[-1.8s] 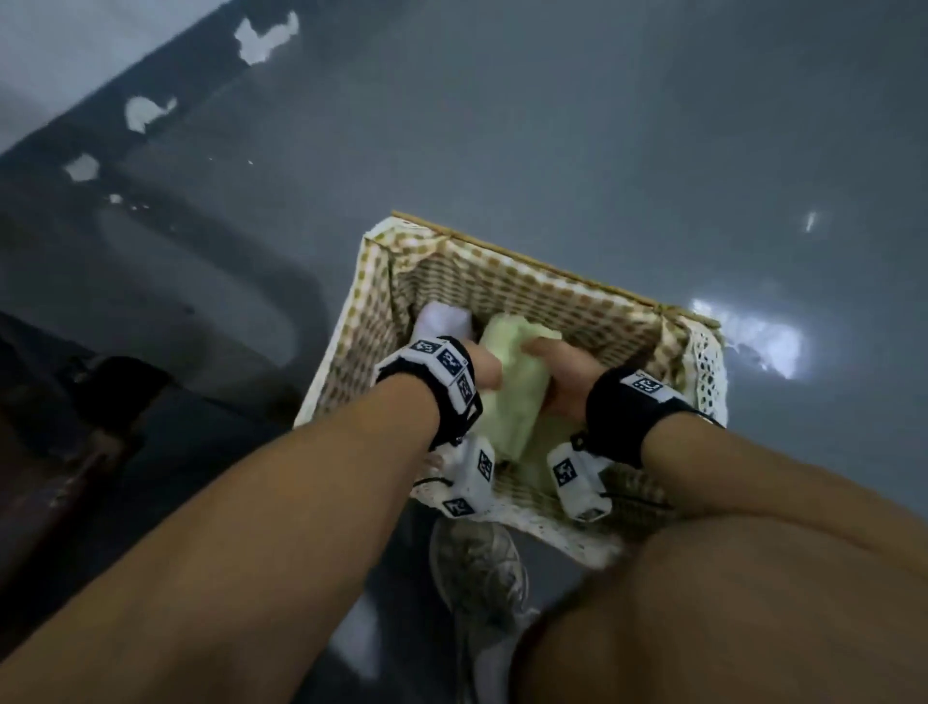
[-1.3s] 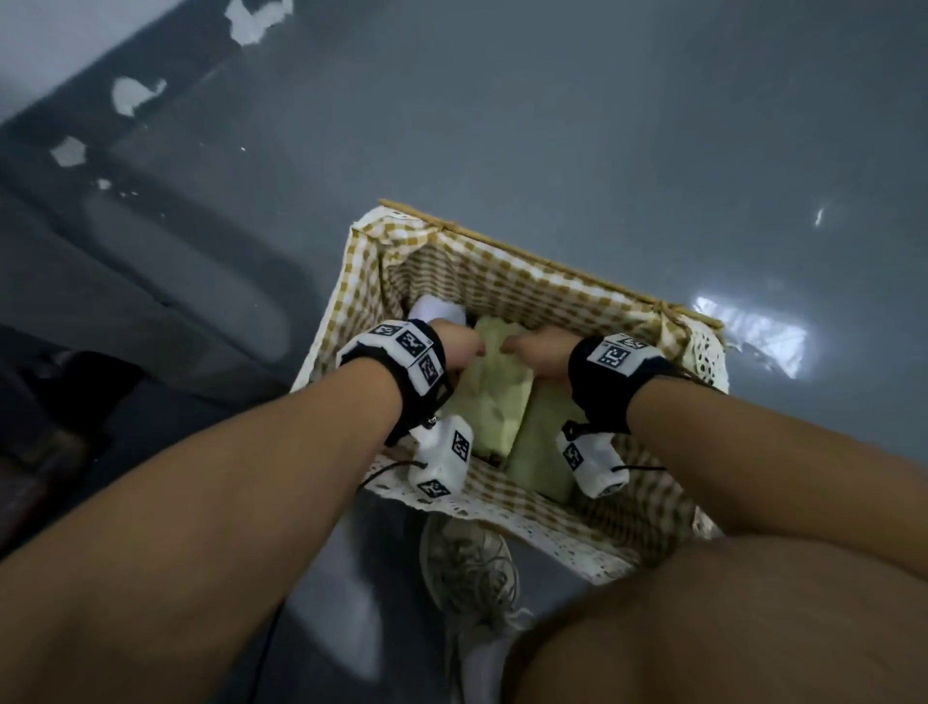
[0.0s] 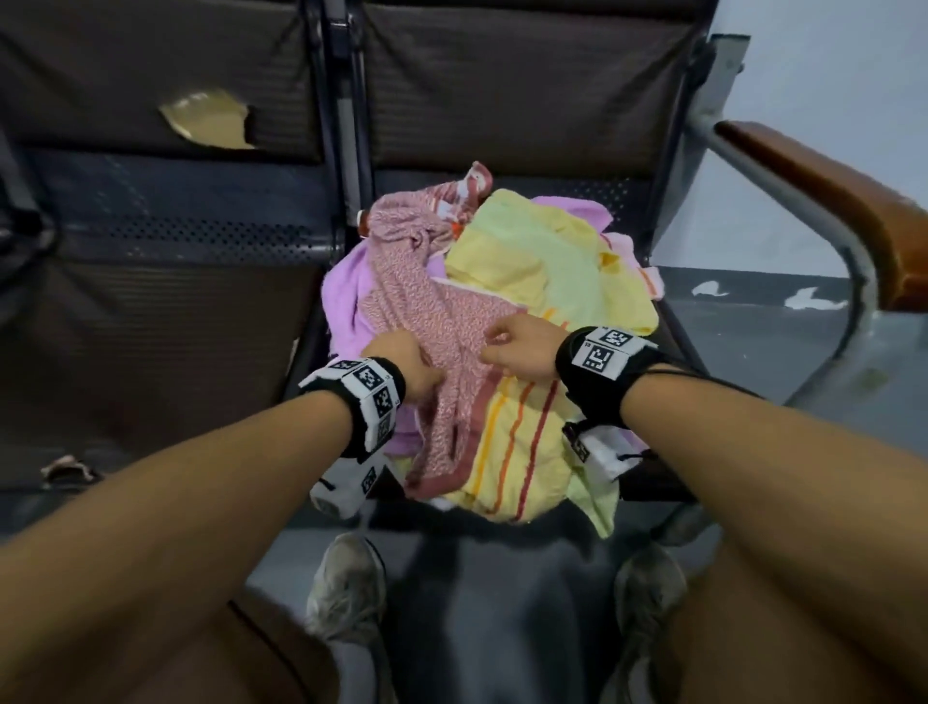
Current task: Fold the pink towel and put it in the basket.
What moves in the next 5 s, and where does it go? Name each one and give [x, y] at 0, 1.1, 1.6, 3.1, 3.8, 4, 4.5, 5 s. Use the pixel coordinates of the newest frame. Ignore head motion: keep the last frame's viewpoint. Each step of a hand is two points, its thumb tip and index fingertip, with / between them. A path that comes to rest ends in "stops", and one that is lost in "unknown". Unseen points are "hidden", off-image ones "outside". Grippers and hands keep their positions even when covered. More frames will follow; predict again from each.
pink patterned towel: [442, 331] [578, 318] [570, 328] [594, 296] [563, 291] [544, 309] [550, 309] [556, 316]
left hand: [440, 369]/[420, 372] [507, 263]/[511, 263] [540, 304]/[507, 260] [576, 232]/[584, 222] [472, 196]/[488, 194] [464, 218]/[482, 211] [411, 214]/[426, 218] [457, 259]/[457, 237]
right hand: [480, 354]/[488, 337] [607, 262]/[610, 247] [619, 257]/[594, 259] [576, 338]/[565, 361] [584, 240]/[624, 264] [578, 336]/[624, 350] [620, 305]/[630, 311] [651, 310]/[678, 326]

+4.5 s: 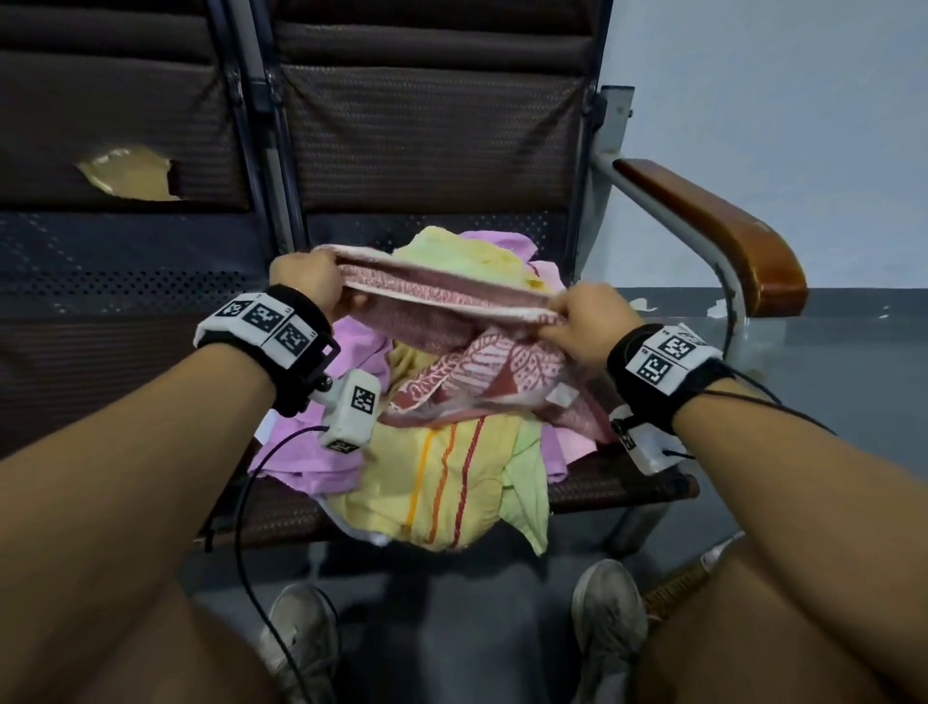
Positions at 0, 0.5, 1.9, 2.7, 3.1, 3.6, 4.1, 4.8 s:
pink patterned towel: [467, 337] [473, 344] [499, 240] [535, 283] [533, 221] [492, 359] [489, 355] [481, 352]
left hand: [329, 257]/[344, 259] [375, 297]/[375, 276] [340, 53]/[343, 100] [498, 172]/[504, 183] [477, 105]/[480, 89] [414, 370]/[434, 358] [448, 325]/[446, 318] [457, 406]/[465, 358]
right hand: [534, 328]/[543, 332] [561, 330]/[585, 343] [608, 85]/[615, 131] [557, 155]/[512, 152] [590, 137]/[598, 141] [522, 357]/[500, 346] [522, 325]/[520, 325] [502, 401]/[491, 355]

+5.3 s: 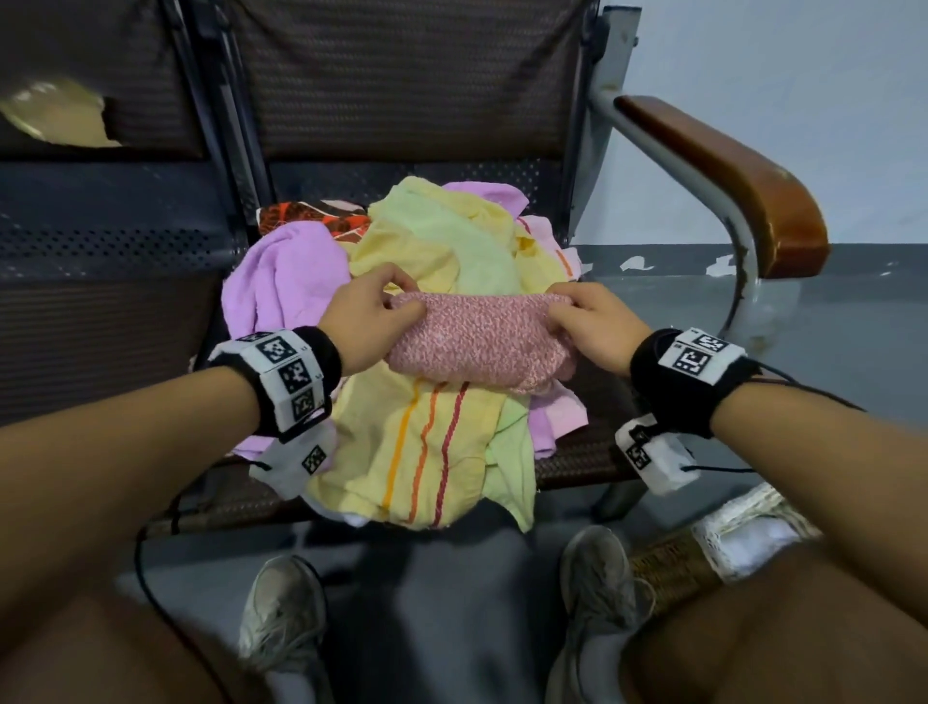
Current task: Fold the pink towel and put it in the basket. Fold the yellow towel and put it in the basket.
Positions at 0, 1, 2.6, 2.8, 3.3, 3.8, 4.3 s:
pink patterned towel: [478, 340] [483, 316] outside outside outside hidden hidden
yellow towel with stripes: [413, 443] [413, 443] [413, 443] [413, 443] [413, 443] [413, 443] [410, 398]
left hand: [422, 299]/[418, 293] [436, 263]/[433, 263] [884, 688]/[851, 682] outside/[910, 663] [811, 439]/[784, 423] [434, 374]/[422, 346] [413, 402]/[412, 330]
right hand: [544, 312]/[556, 328] [534, 345]/[524, 314] [910, 695]/[890, 687] outside/[900, 681] [804, 396]/[774, 412] [463, 334]/[469, 346] [450, 318]/[450, 328]

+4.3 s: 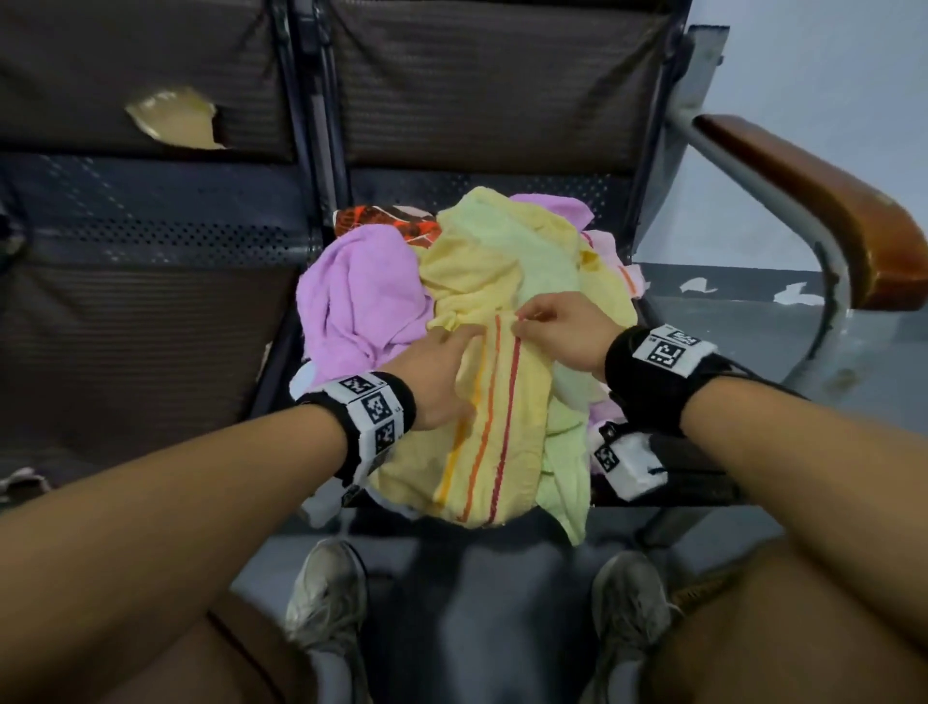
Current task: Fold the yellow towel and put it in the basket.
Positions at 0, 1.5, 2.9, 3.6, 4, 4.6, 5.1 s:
yellow towel with stripes: [476, 399] [495, 368] [486, 386] [474, 377] [482, 366] [489, 348] [505, 358]
left hand: [473, 404]/[477, 334] [534, 297]/[500, 282] [517, 292]/[490, 281] [462, 253]/[501, 224] [525, 230]/[528, 241] [459, 210]/[438, 222] [428, 227]/[420, 272]
right hand: [516, 325]/[516, 335] [564, 303]/[551, 313] [529, 301]/[539, 309] [540, 355]/[524, 392] [522, 294]/[522, 308] [540, 299]/[563, 328] [560, 288]/[558, 293]

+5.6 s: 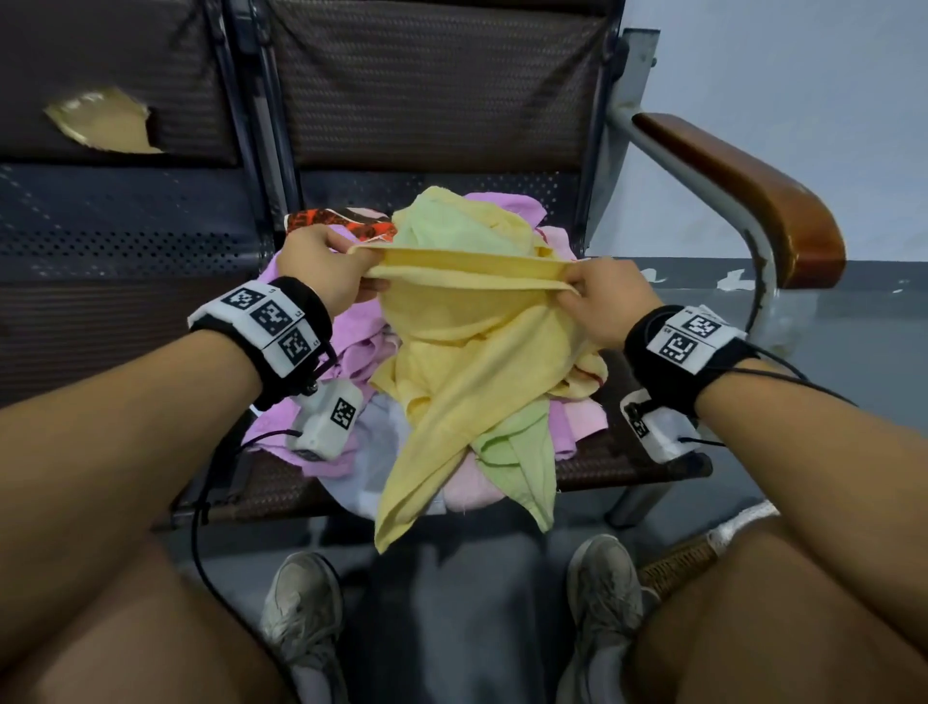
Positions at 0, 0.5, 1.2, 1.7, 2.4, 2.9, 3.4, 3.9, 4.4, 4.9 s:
yellow towel with stripes: [467, 356] [477, 361] [479, 360] [480, 331] [511, 167] [498, 249] [534, 261] [546, 5] [489, 386] [480, 331]
left hand: [373, 253]/[363, 255] [327, 246]/[356, 239] [389, 283]/[372, 276] [345, 195]/[365, 219] outside [511, 28]/[554, 50] [485, 94]/[509, 79] outside [421, 416]/[430, 400] [424, 270]/[423, 296]
right hand: [559, 289]/[568, 310] [570, 297]/[594, 324] [590, 285]/[625, 311] [624, 246]/[610, 263] outside/[657, 30] [544, 21]/[522, 68] [561, 61]/[549, 92] outside [540, 390]/[537, 405] [528, 287]/[527, 286]

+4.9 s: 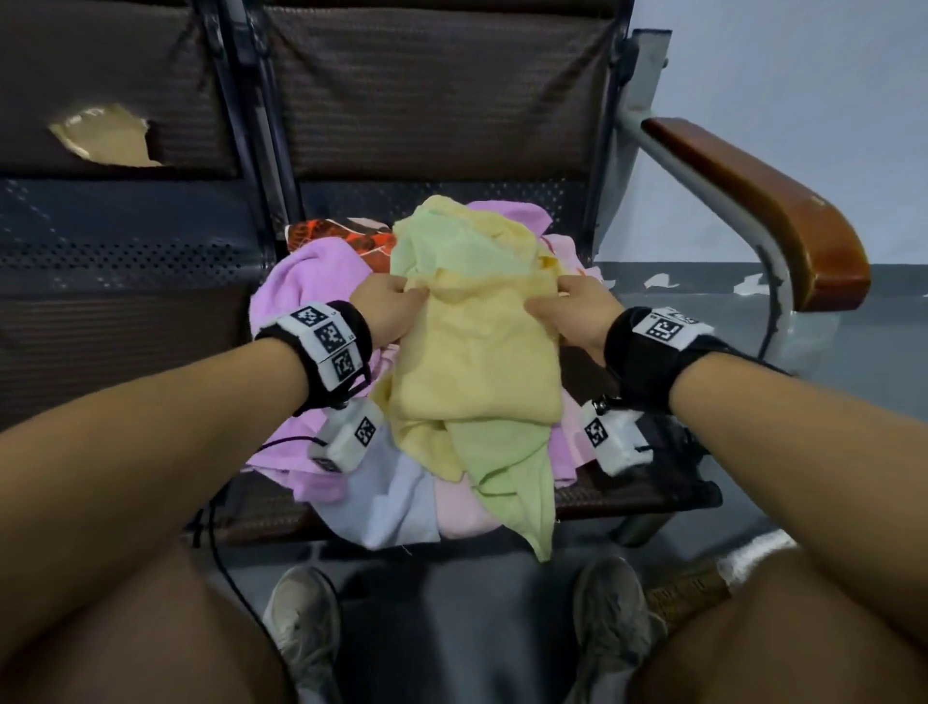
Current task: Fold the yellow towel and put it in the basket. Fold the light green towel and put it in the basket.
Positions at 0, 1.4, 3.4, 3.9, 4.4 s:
yellow towel with stripes: [477, 351] [476, 370] [798, 603] [794, 592] [794, 592]
left hand: [421, 286]/[419, 312] [432, 336]/[408, 379] [804, 580]/[764, 554] [860, 529]/[843, 526] [514, 403]/[509, 378]
right hand: [528, 304]/[528, 301] [511, 341]/[534, 336] [829, 575]/[809, 584] [856, 499]/[841, 511] [529, 355]/[526, 363]

